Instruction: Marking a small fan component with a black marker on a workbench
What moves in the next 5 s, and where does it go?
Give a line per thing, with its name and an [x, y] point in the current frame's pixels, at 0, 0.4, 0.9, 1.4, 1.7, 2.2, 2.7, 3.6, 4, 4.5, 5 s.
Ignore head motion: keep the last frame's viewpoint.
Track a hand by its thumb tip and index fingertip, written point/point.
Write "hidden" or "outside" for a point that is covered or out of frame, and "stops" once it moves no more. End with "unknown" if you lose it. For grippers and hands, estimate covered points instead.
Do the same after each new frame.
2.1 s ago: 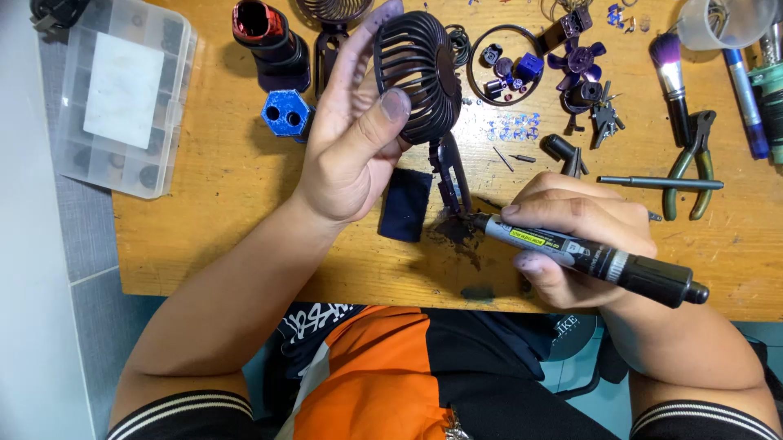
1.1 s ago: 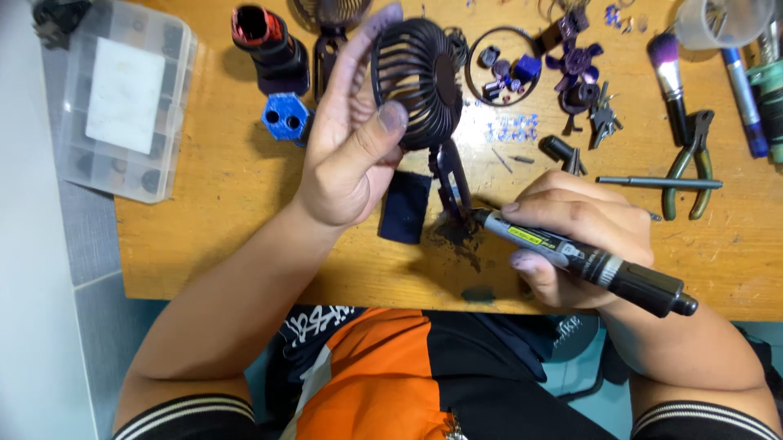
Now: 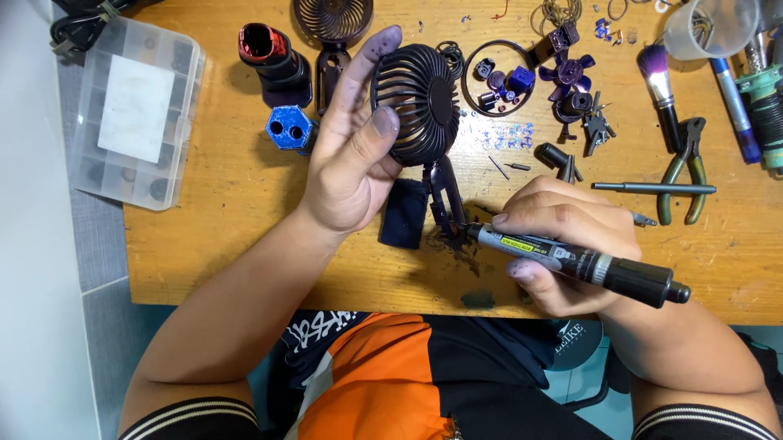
black marker with grey barrel and yellow label: [576, 263] [573, 259] [562, 262] [558, 262] [568, 261] [560, 264] [573, 270] [563, 269] [560, 271] [562, 272] [566, 268]
left hand: [391, 114]/[389, 36] [392, 115]/[398, 36] [394, 119]/[393, 42] [398, 121]/[396, 42] [397, 122]/[396, 43] [397, 125]/[393, 43] [391, 114]/[391, 38] [398, 122]/[396, 45] [402, 125]/[396, 46] stops
right hand: [515, 263]/[498, 229] [513, 263]/[497, 223] [502, 263]/[491, 229] [496, 265]/[489, 228] [507, 261]/[498, 228] [498, 266]/[489, 228] [508, 278]/[495, 237] [500, 272]/[495, 230] [492, 274]/[487, 233] [493, 277]/[491, 236] [499, 271]/[494, 233]

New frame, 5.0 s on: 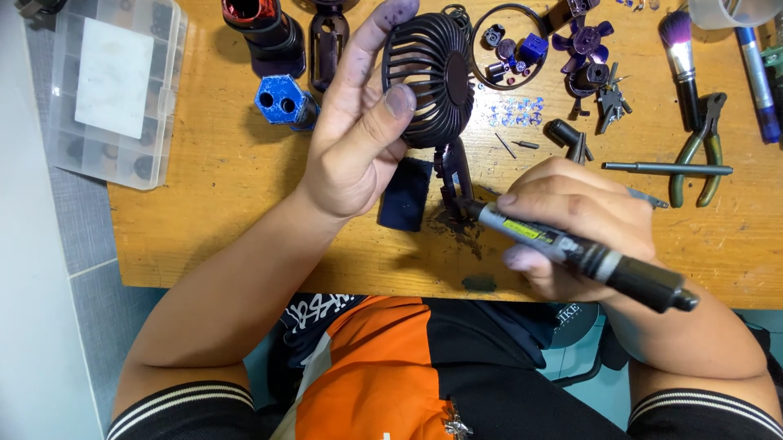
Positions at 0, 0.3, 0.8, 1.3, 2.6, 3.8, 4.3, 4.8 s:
dark purple mini fan housing with domed grille and handle: [433, 98] [434, 97] [435, 99] [435, 100] [440, 105] [443, 109] stops
left hand: [406, 95]/[399, 7] [408, 96]/[402, 8] [409, 98]/[402, 9] [408, 100]/[404, 8] [416, 106]/[415, 14] [421, 111]/[421, 20] stops

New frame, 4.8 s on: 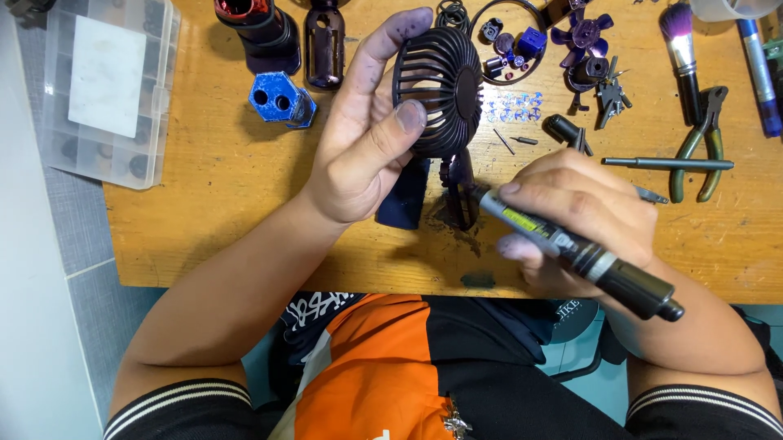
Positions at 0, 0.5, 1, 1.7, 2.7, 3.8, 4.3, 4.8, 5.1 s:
dark purple mini fan housing with domed grille and handle: [442, 109] [443, 109] [443, 111] [442, 113] [442, 116] [443, 119] [444, 121] [433, 125] [422, 122]
black marker with grey barrel and yellow label: [575, 251] [578, 249] [582, 246] [579, 243] [583, 243] [566, 253] [565, 247] [628, 224] [672, 213]
left hand: [417, 111]/[419, 20] [417, 113]/[421, 20] [419, 113]/[424, 23] [418, 116]/[424, 25] [415, 126]/[424, 32] [418, 133]/[425, 38] [421, 140]/[426, 44] [407, 125]/[404, 57] [416, 95]/[427, 28]
right hand: [501, 246]/[504, 205] [505, 246]/[508, 203] [508, 242]/[509, 194] [509, 239]/[509, 197] [511, 238]/[510, 189] [497, 249]/[501, 208] [498, 237]/[497, 194] [556, 207]/[556, 171] [600, 194]/[594, 143]

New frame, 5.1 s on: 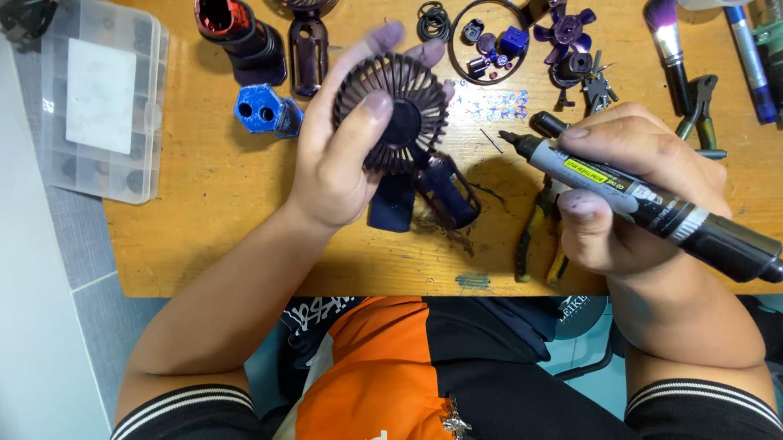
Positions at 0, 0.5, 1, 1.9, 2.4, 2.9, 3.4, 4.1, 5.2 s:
dark purple mini fan housing with domed grille and handle: [400, 127] [408, 115] stops
black marker with grey barrel and yellow label: [648, 208] [600, 198] [583, 198] [583, 206] [583, 206] [575, 208] [586, 181] [559, 195] [568, 191]
left hand: [390, 102]/[402, 34] [391, 98]/[373, 45] [394, 111]/[367, 57] [396, 116]/[369, 61] [402, 115]/[371, 59] [400, 108]/[370, 56] [402, 102]/[373, 63] [400, 96]/[372, 63] [399, 95]/[373, 62]
right hand: [576, 191]/[571, 141] [530, 190]/[542, 154] [515, 189]/[527, 148] [514, 198]/[526, 164] [514, 199]/[526, 165] [508, 193]/[518, 167] [517, 170]/[527, 136] [492, 192]/[505, 163] [499, 190]/[517, 158]

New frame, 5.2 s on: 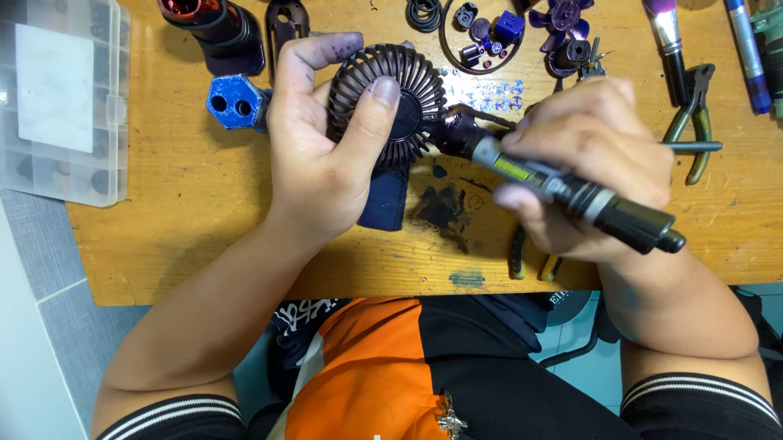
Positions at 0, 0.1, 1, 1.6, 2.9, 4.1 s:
black marker with grey barrel and yellow label: [570, 192] [574, 199] [574, 193] [576, 184] [580, 202] [601, 197]
left hand: [388, 88]/[359, 51] [388, 88]/[359, 51] [381, 82]/[348, 12] [373, 74]/[366, 28] [380, 83]/[374, 29] [380, 93]/[382, 37]
right hand: [497, 190]/[516, 156] [499, 195]/[515, 162] [501, 190]/[517, 147] [503, 182]/[514, 135] [506, 200]/[520, 151] [522, 193]/[539, 155]

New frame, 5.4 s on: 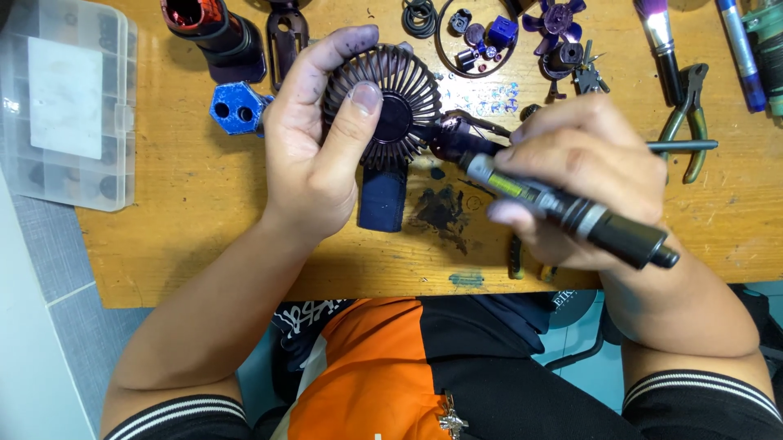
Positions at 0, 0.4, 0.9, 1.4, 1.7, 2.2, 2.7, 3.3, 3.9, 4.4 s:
black marker with grey barrel and yellow label: [565, 209] [568, 216] [568, 218] [561, 214] [581, 195] [598, 183] [583, 208] [567, 215] [576, 214] [598, 196]
right hand: [495, 207]/[506, 172] [497, 207]/[512, 167] [500, 214]/[513, 175] [488, 210]/[503, 165] [509, 189]/[526, 155] [521, 176]/[535, 135] [509, 202]/[524, 168] [496, 209]/[509, 166] [504, 204]/[523, 162] [521, 183]/[535, 140]

